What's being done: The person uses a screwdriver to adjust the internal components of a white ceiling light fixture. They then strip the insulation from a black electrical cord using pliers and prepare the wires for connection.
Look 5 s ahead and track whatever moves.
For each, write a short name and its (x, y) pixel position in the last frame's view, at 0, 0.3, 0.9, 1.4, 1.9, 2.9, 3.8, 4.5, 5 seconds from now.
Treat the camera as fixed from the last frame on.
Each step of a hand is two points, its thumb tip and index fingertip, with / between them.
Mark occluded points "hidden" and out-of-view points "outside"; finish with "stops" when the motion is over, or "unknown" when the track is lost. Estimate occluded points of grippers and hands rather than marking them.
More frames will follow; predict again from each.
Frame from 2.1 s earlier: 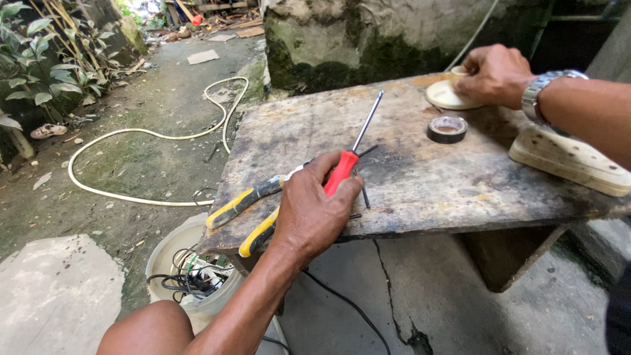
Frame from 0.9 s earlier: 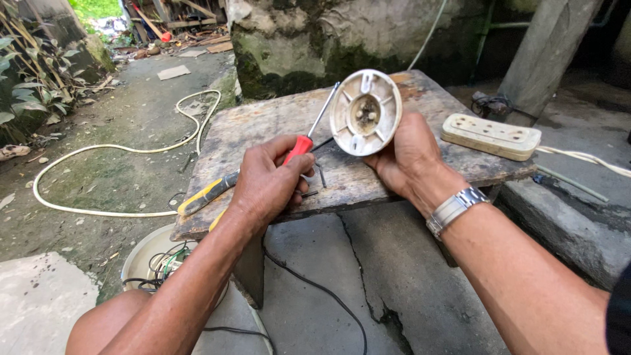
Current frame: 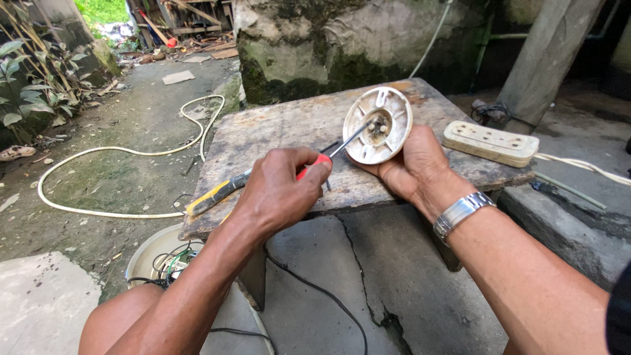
red-handled screwdriver: (322, 162) (332, 158) (341, 169) (347, 176) (351, 178) (344, 164) (339, 171) (338, 181) (348, 183)
left hand: (323, 165)/(319, 165) (329, 164)/(327, 174) (342, 170)/(343, 194) (346, 176)/(350, 196) (356, 176)/(351, 189) (348, 164)/(342, 179) (342, 173)/(340, 193) (340, 180)/(334, 200) (351, 189)/(349, 187)
right hand: (388, 117)/(367, 104) (387, 120)/(367, 106) (388, 123)/(368, 107) (391, 120)/(370, 104) (393, 116)/(372, 103) (397, 120)/(375, 103) (394, 121)/(370, 104) (393, 119)/(368, 105) (367, 136)/(373, 130)

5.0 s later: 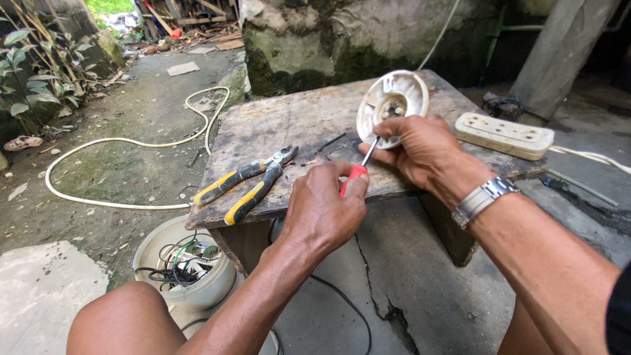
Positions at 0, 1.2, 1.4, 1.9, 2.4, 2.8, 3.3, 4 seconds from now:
red-handled screwdriver: (357, 173) (371, 199) (383, 196) (433, 162) (443, 155) (358, 176) (346, 181) (353, 160)
round white light fixture: (392, 108) (398, 121) (409, 118) (481, 84) (492, 76) (399, 94) (391, 109) (391, 85)
yellow and grey pliers: (252, 180) (228, 156) (226, 155) (250, 171) (256, 172) (309, 206) stops
left hand: (360, 179)/(358, 177) (227, 150)/(227, 172) (227, 145)/(227, 178) (265, 177)/(248, 179) (265, 183)/(249, 173) (297, 158)/(293, 160) (356, 190)/(340, 178) (357, 161)/(351, 160)
right hand: (377, 127)/(384, 121) (385, 141)/(393, 128) (393, 137)/(402, 127) (461, 103)/(478, 91) (471, 98)/(493, 87) (380, 115)/(396, 106) (373, 125)/(379, 113) (376, 106)/(378, 88)

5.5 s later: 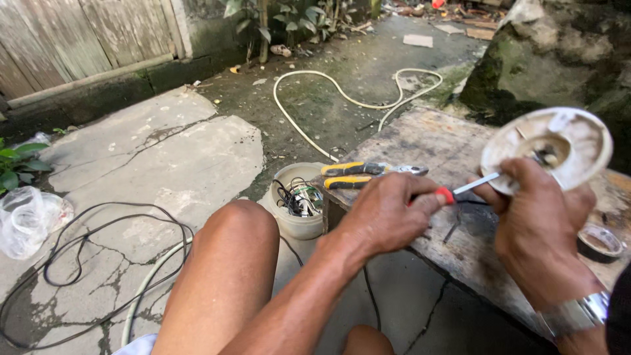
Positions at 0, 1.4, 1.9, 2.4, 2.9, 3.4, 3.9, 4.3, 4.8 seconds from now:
red-handled screwdriver: (444, 195) (305, 215) (271, 238) (253, 255) (250, 256) (332, 263) (347, 263) (345, 259) (329, 246)
round white light fixture: (546, 151) (360, 150) (326, 169) (310, 181) (308, 176) (373, 198) (388, 194) (388, 176) (369, 165)
left hand: (444, 201)/(445, 201) (307, 210)/(298, 240) (260, 244)/(258, 265) (241, 259)/(237, 288) (243, 251)/(254, 260) (325, 271)/(327, 280) (344, 265)/(333, 283) (346, 274)/(339, 291) (326, 263)/(328, 268)
right hand: (508, 165)/(531, 151) (347, 162)/(343, 149) (314, 183)/(316, 166) (303, 192)/(299, 172) (300, 188)/(298, 168) (367, 207)/(361, 187) (384, 202)/(376, 184) (385, 185)/(378, 176) (367, 175)/(357, 164)

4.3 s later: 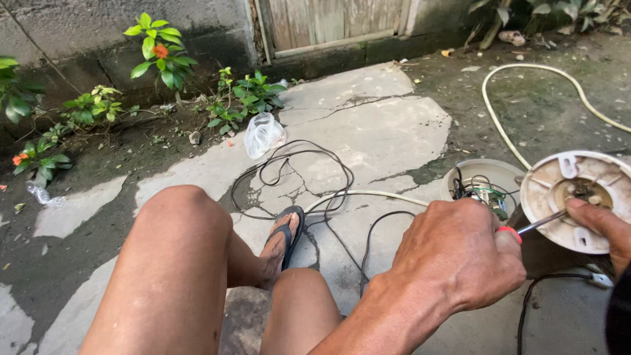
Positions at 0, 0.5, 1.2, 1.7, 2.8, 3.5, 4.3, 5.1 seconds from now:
red-handled screwdriver: (508, 235) (492, 216) (250, 214) (106, 269) outside outside outside outside
round white light fixture: (580, 200) (565, 171) (314, 141) (181, 168) (48, 286) outside outside outside
left hand: (505, 248)/(482, 264) (484, 227)/(477, 239) (246, 218)/(249, 218) (98, 275)/(115, 271) outside outside outside outside
right hand: (571, 209)/(563, 196) (557, 181)/(545, 166) (306, 151)/(303, 129) (173, 185)/(170, 163) (31, 315)/(54, 277) outside outside outside

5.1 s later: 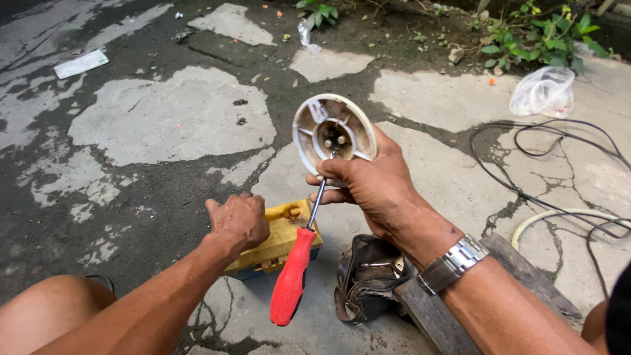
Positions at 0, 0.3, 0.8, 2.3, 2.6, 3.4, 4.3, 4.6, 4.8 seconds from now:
round white light fixture: (334, 138) (341, 138) (341, 139) (325, 149) (334, 154) (346, 163) (349, 170) (355, 164) (359, 160)
yellow-lidded toolbox: (270, 240) (259, 241) (235, 284) (228, 270) stops
left hand: (255, 224)/(259, 214) (261, 232)/(252, 229) (237, 282)/(216, 283) (254, 218)/(252, 219) (249, 215)/(244, 204) (260, 214)/(259, 203) (255, 207)/(253, 206) (267, 187)/(266, 193) (265, 168)/(265, 171)
right hand: (327, 164)/(334, 121) (333, 164)/(341, 121) (331, 163)/(338, 128) (316, 171)/(325, 138) (323, 173)/(333, 152) (333, 178)/(343, 165) (336, 185)/(341, 182) (342, 179)/(346, 176) (345, 177)/(347, 174)

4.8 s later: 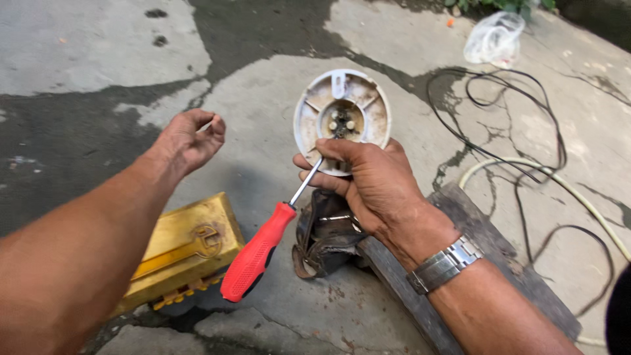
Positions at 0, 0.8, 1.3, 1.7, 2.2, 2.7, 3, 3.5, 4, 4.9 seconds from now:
red-handled screwdriver: (276, 221) (314, 199) (358, 208) (382, 216) (385, 218) (381, 217) (387, 214) (452, 182) (594, 199) outside
round white light fixture: (342, 120) (403, 105) (464, 117) (493, 127) (487, 134) (480, 132) (486, 132) (592, 101) outside outside
left hand: (210, 116)/(210, 120) (239, 74)/(250, 89) (315, 115)/(327, 100) (294, 92)/(379, 103) (413, 139)/(425, 109) (373, 119)/(402, 115) (385, 148)/(385, 136) (462, 55)/(463, 70) outside outside
right hand: (326, 142)/(325, 136) (384, 123)/(379, 115) (442, 139)/(436, 129) (474, 147)/(462, 132) (470, 152)/(455, 138) (463, 149)/(448, 136) (470, 149)/(455, 136) (566, 116)/(546, 106) outside outside

